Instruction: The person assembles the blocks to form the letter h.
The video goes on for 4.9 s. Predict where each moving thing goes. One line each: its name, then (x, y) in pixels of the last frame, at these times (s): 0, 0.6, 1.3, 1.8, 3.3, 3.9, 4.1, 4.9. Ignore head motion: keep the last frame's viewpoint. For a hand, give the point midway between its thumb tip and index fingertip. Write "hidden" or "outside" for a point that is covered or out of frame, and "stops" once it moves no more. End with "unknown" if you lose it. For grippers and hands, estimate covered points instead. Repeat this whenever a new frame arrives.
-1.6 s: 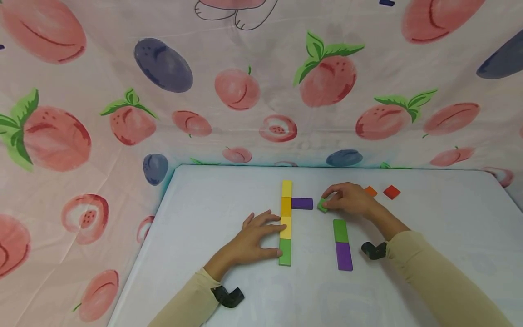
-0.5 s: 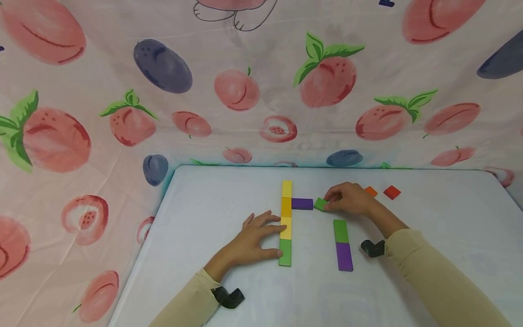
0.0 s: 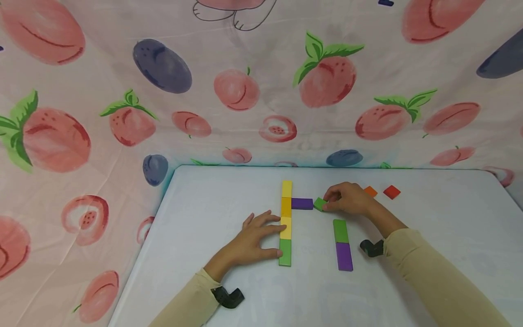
right hand: (325, 206) (324, 205) (325, 205) (325, 206) (324, 206) (330, 197) (339, 187) (370, 189)

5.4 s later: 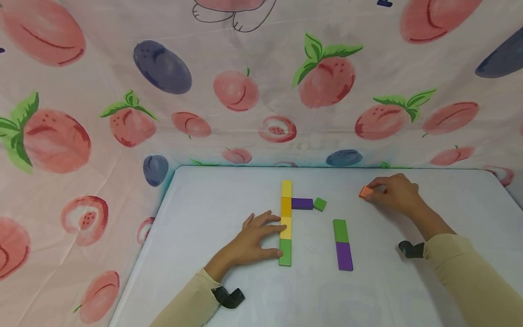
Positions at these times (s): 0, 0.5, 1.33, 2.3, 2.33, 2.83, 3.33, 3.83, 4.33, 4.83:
small orange square block: (366, 193) (356, 198) (337, 203) (333, 204) stops
right hand: (367, 192) (357, 195) (337, 201) (333, 202) (333, 202) (334, 203) (333, 204) (327, 201) stops

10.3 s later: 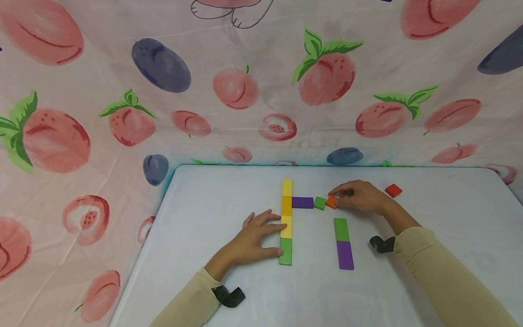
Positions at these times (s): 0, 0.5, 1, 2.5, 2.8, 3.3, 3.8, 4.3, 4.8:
small red square block: (394, 191) (394, 191) hidden (384, 194) (372, 195) (350, 207) (343, 210) (340, 212) (338, 212)
right hand: (333, 200) (335, 196) (366, 175) (386, 190) (375, 194) (354, 204) (345, 207) (342, 208) (342, 210)

